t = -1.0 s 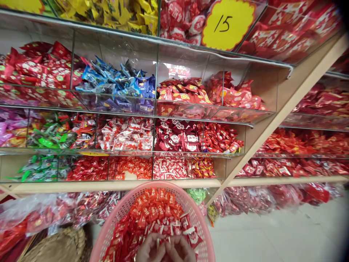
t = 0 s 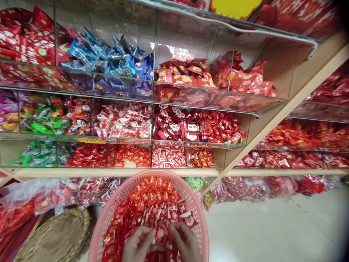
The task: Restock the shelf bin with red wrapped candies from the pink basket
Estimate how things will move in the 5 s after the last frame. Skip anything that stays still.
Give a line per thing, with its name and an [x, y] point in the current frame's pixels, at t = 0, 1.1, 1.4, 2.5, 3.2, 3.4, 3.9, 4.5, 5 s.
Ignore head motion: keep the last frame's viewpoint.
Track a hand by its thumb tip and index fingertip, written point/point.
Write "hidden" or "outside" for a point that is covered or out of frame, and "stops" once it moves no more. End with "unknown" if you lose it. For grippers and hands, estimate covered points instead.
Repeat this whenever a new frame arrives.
red and white wrapped candy: [161, 234] [144, 214] [147, 215] hidden hidden hidden hidden hidden hidden
red and white wrapped candy: hidden hidden hidden hidden hidden [178, 156] [161, 199] [171, 204] [184, 206]
left hand: [152, 228]/[151, 233] [144, 214]/[148, 208] [145, 221]/[149, 211] [133, 215]/[134, 208] [120, 219]/[121, 212] [123, 218]/[124, 210] [149, 214]/[145, 193] [148, 222]/[150, 216] [159, 235]/[167, 230]
right hand: [173, 227]/[169, 231] [183, 227]/[179, 227] [181, 226]/[178, 228] [177, 161]/[176, 161] [178, 161]/[176, 161] [179, 157]/[177, 157] [164, 192]/[167, 196] [173, 197]/[173, 203] [190, 202]/[189, 207]

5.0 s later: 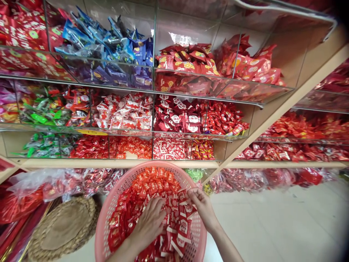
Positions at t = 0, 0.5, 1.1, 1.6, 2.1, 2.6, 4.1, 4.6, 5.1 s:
red and white wrapped candy: hidden hidden hidden [176, 155] [173, 152] [158, 210] hidden hidden hidden
left hand: [160, 221]/[168, 216] [166, 218]/[173, 211] [125, 184]/[120, 178] stops
right hand: [190, 191]/[189, 195] [190, 189]/[188, 193] [179, 157]/[177, 158] [173, 160]/[176, 160] [170, 158]/[174, 158] [158, 227]/[160, 218] [169, 155]/[168, 155] [166, 156]/[167, 157] unknown

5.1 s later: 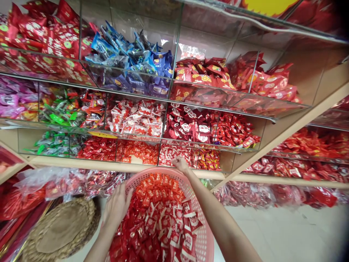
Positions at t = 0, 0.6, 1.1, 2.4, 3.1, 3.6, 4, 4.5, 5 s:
red and white wrapped candy: hidden hidden hidden [173, 158] [171, 174] [164, 214] [165, 203] [170, 205] hidden
left hand: [131, 190]/[127, 182] [131, 190]/[126, 182] [131, 189]/[127, 182] [131, 190]/[126, 182] [130, 188]/[125, 178] [160, 229]/[163, 214] [164, 205]/[168, 198] [169, 207]/[173, 204] [142, 183]/[141, 176]

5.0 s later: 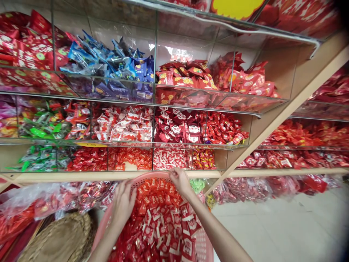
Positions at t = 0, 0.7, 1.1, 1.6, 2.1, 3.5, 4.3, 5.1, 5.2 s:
red and white wrapped candy: hidden [162, 164] [178, 192] [178, 213] [179, 214] hidden hidden hidden hidden
red and white wrapped candy: hidden hidden hidden hidden hidden [172, 166] [175, 203] hidden hidden
left hand: [136, 190]/[135, 184] [131, 192]/[125, 183] stops
right hand: [170, 173]/[169, 175] [162, 165]/[164, 166] [178, 195]/[181, 196] [178, 211]/[182, 213] [179, 210]/[182, 213] [172, 167]/[177, 168] [176, 209]/[178, 204] [171, 164]/[176, 164] [171, 165]/[175, 164]

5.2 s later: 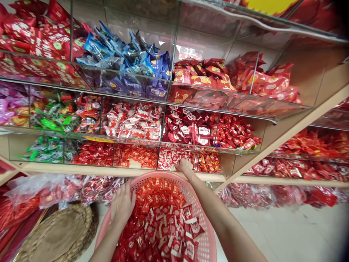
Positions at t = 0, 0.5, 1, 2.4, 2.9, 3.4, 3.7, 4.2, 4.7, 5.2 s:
red and white wrapped candy: [178, 166] [174, 175] [163, 206] hidden hidden hidden hidden hidden hidden hidden
red and white wrapped candy: hidden hidden hidden [164, 194] [160, 222] hidden hidden hidden hidden hidden
red and white wrapped candy: hidden hidden hidden hidden hidden hidden [167, 160] [175, 161] [166, 208] [161, 212]
right hand: [175, 165]/[180, 164] [175, 181]/[178, 181] [162, 203]/[165, 199] [170, 192]/[175, 199] [166, 227]/[165, 232] [168, 174]/[169, 179] [165, 158]/[167, 162] [173, 159]/[175, 162] [169, 208]/[171, 212] [163, 213]/[161, 217]

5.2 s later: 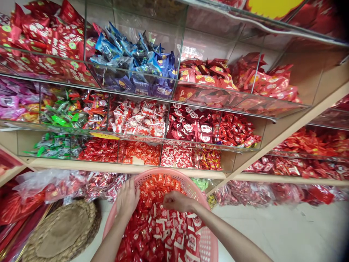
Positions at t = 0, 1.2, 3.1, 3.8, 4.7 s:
red and white wrapped candy: hidden hidden [190, 154] [184, 168] [180, 244]
left hand: [137, 186]/[133, 177] [136, 186]/[133, 178] [137, 186]/[133, 178] [139, 183]/[135, 174] [178, 248]/[175, 259]

